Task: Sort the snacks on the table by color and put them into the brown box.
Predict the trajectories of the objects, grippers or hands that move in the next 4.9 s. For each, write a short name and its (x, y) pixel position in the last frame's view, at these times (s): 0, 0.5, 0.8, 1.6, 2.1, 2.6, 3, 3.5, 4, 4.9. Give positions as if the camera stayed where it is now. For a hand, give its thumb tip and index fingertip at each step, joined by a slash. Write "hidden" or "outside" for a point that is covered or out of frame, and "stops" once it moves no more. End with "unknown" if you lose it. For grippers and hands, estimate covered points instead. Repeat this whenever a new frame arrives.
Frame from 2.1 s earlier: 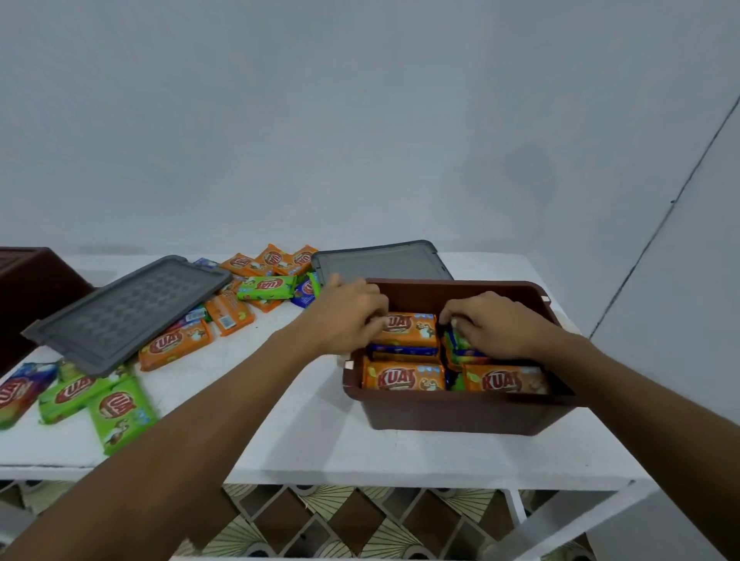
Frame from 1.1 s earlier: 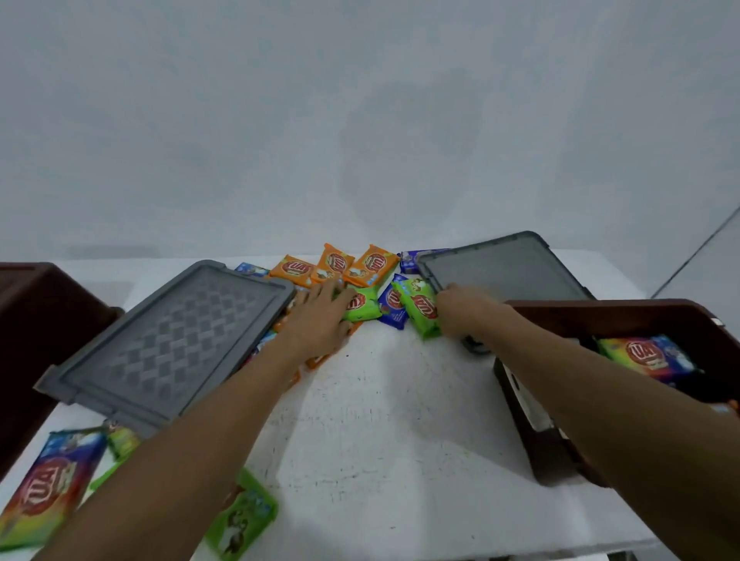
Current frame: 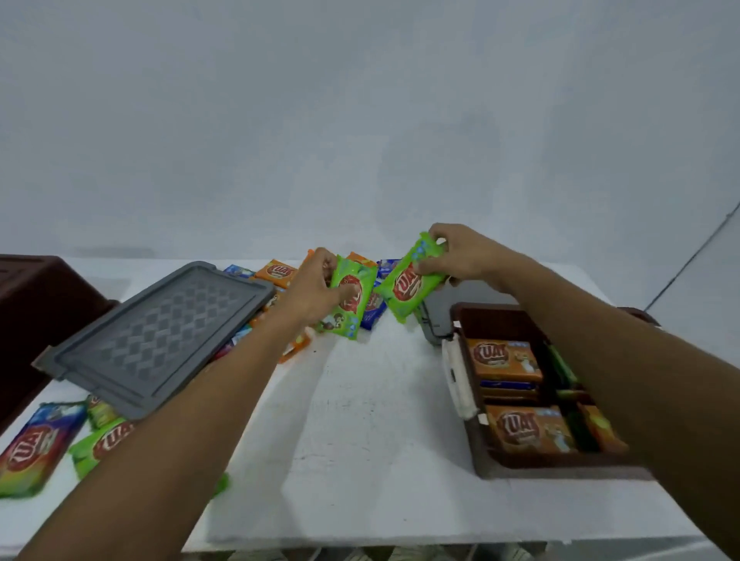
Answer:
green snack packet: (349, 296) (523, 302) (541, 349) (523, 353) (502, 358) stops
green snack packet: (412, 278) (610, 333) (609, 356) (603, 357) (609, 365) stops
blue snack packet: (377, 298) (377, 298) (377, 298) (377, 298) (377, 298) (377, 298) (374, 302) (379, 298) (347, 271) (550, 374)
blue snack packet: (396, 268) (396, 268) (396, 268) (396, 268) (396, 268) (396, 268) (396, 268) (399, 266) (403, 251) (653, 395)
left hand: (362, 286)/(339, 271) (499, 291)/(485, 272) (529, 329)/(522, 308) (534, 372)/(523, 335) (449, 329)/(442, 317) (356, 330)/(357, 308) (373, 316)/(367, 289) (379, 320)/(366, 269) (355, 293)/(334, 259) (565, 408)/(548, 342)
right hand: (415, 267)/(423, 258) (621, 327)/(618, 314) (619, 353)/(616, 331) (604, 386)/(600, 343) (542, 341)/(546, 336) (413, 289)/(400, 286) (438, 289)/(422, 288) (413, 281)/(404, 250) (407, 256)/(406, 243) (659, 370)/(673, 363)

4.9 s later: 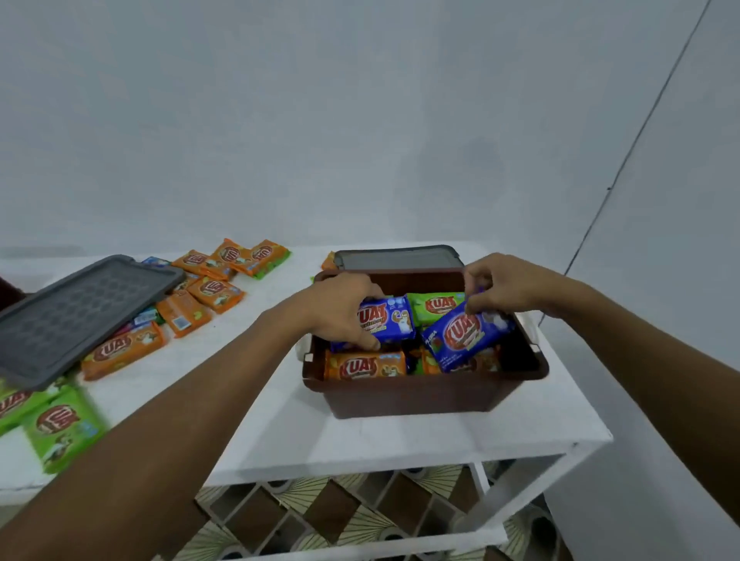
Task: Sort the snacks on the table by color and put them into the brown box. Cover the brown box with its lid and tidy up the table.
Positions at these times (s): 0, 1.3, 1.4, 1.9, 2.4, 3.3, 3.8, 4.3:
gray box lid: (398, 259) (398, 259) (398, 259) (398, 259) (402, 270) (402, 279) (412, 323) (410, 324)
blue snack packet: (379, 320) (375, 374) (375, 372) (371, 373) (371, 373) (371, 373) hidden hidden
blue snack packet: (465, 332) (457, 369) (457, 368) (466, 370) (466, 370) (466, 370) hidden hidden
left hand: (382, 345)/(385, 295) (392, 347)/(383, 358) (390, 349)/(382, 361) (372, 269)/(369, 278) (350, 254)/(338, 267) (310, 286)/(322, 271) (336, 340)/(327, 334) (340, 333)/(300, 305)
right hand: (465, 309)/(474, 303) (461, 342)/(454, 347) (462, 339)/(455, 343) (459, 273)/(440, 282) (441, 258)/(446, 251) (493, 285)/(495, 272) (514, 329)/(512, 305) (512, 318)/(515, 296)

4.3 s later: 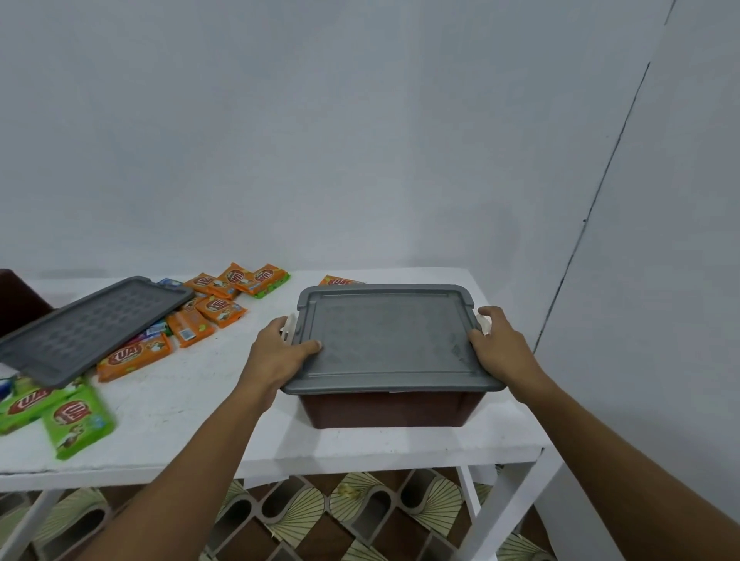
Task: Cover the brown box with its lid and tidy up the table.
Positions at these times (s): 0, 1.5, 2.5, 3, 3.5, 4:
brown plastic box: (391, 403) (409, 355) (407, 348) stops
gray box lid: (391, 338) (409, 300) stops
green snack packet: (323, 308) (323, 308) (323, 308) (342, 319) (275, 351) (262, 347)
orange snack packet: (339, 281) (339, 281) (339, 281) (327, 282) (249, 312) (256, 315)
left hand: (319, 338)/(288, 314) (341, 289)/(341, 280) (223, 327)/(223, 311) (214, 329)/(216, 309) (185, 330)/(197, 319) (37, 411)/(31, 374)
right hand: (473, 327)/(479, 309) (465, 289)/(474, 291) (233, 313)/(235, 298) (291, 298)/(319, 282) (221, 344)/(233, 320) (62, 432)/(108, 386)

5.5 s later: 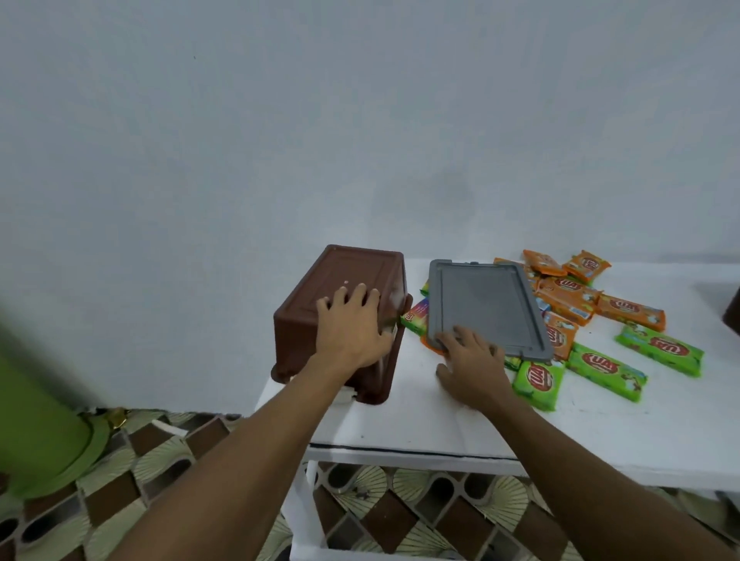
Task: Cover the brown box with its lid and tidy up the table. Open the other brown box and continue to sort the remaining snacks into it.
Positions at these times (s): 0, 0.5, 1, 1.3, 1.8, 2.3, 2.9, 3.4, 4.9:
brown plastic box: (341, 318) (352, 324) (329, 313) (317, 261) (362, 333) (361, 340) stops
gray box lid: (486, 309) (510, 305) stops
green snack packet: (605, 370) (605, 370) (605, 370) (605, 370) (605, 370) (605, 370) (605, 370) (639, 391) (389, 345)
green snack packet: (539, 381) (539, 381) (539, 381) (539, 381) (539, 381) (539, 381) (539, 381) (560, 386) (348, 346)
left hand: (389, 325)/(376, 284) (381, 339)/(381, 292) (304, 348)/(263, 315) (221, 250)/(192, 225) (287, 276)/(269, 255) (375, 311)/(377, 293) (544, 338)/(539, 323) (591, 414)/(563, 388) (336, 351)/(358, 323)
right hand: (435, 363)/(436, 332) (463, 347)/(476, 334) (380, 325)/(393, 283) (379, 244)/(402, 200) (437, 267)/(446, 273) (450, 284)/(447, 282) (583, 408)/(563, 385) (619, 410)/(638, 399) (393, 346)/(394, 329)

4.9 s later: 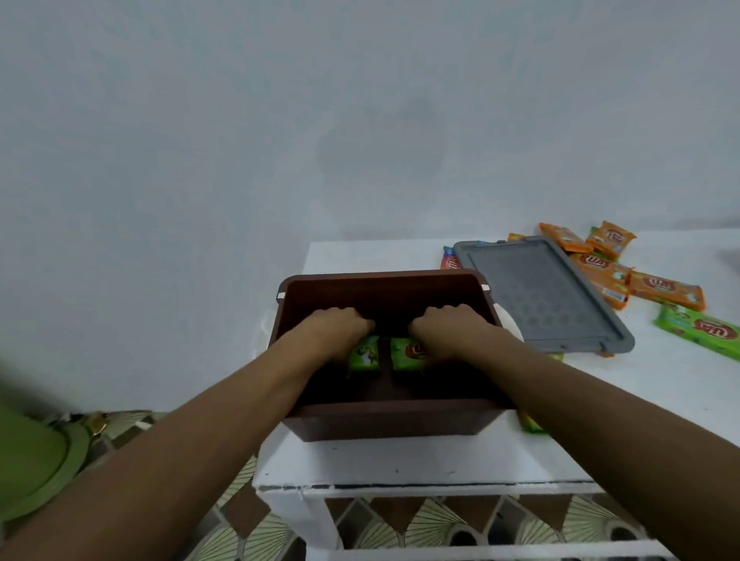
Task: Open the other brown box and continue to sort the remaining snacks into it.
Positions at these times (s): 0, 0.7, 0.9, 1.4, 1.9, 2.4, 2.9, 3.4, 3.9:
gray box lid: (541, 295) (541, 295) (541, 295) (541, 295) (541, 295) (543, 293) (524, 271) (517, 274) (517, 274)
green snack packet: (701, 330) (701, 330) (701, 330) (701, 330) (691, 341) (697, 351) (698, 351) (706, 355) (681, 331)
orange snack packet: hidden hidden hidden hidden hidden hidden (613, 327) (652, 348) (658, 304)
left hand: (350, 364)/(370, 326) (360, 365)/(361, 329) (410, 328)/(401, 306) (596, 320)/(586, 294) (665, 376)/(652, 341) (625, 335)/(622, 313) (603, 312)/(598, 306) (632, 380)/(629, 328) (647, 334)/(627, 296)
right hand: (419, 355)/(415, 332) (437, 335)/(426, 329) (484, 298)/(470, 295) (663, 355)/(675, 314) (707, 370)/(711, 342) (715, 367)/(725, 341) (712, 367)/(724, 341) (711, 377)/(729, 341) (675, 333)/(674, 308)

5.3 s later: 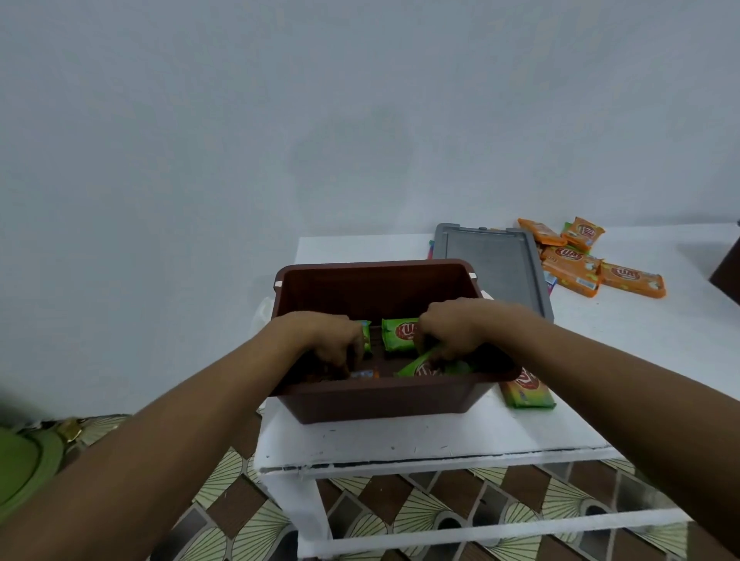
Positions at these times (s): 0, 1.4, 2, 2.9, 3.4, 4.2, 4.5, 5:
orange snack packet: (631, 279) (631, 279) (627, 293) (639, 296) (610, 272) (413, 323) (408, 329) (409, 329)
orange snack packet: (573, 276) (573, 276) (573, 276) (606, 263) (535, 218) (356, 329) (358, 326) (357, 333)
left hand: (348, 371)/(357, 369) (595, 328)/(578, 313) (606, 308)/(589, 277) (602, 237)/(608, 250) (523, 189)/(543, 193) (387, 308)/(394, 287) (370, 319)/(378, 291) (357, 352)/(369, 307)
right hand: (429, 360)/(418, 353) (628, 333)/(613, 305) (643, 311)/(653, 287) (643, 310)/(668, 278) (634, 295)/(624, 253) (435, 321)/(427, 307) (419, 333)/(407, 314) (422, 327)/(404, 309)

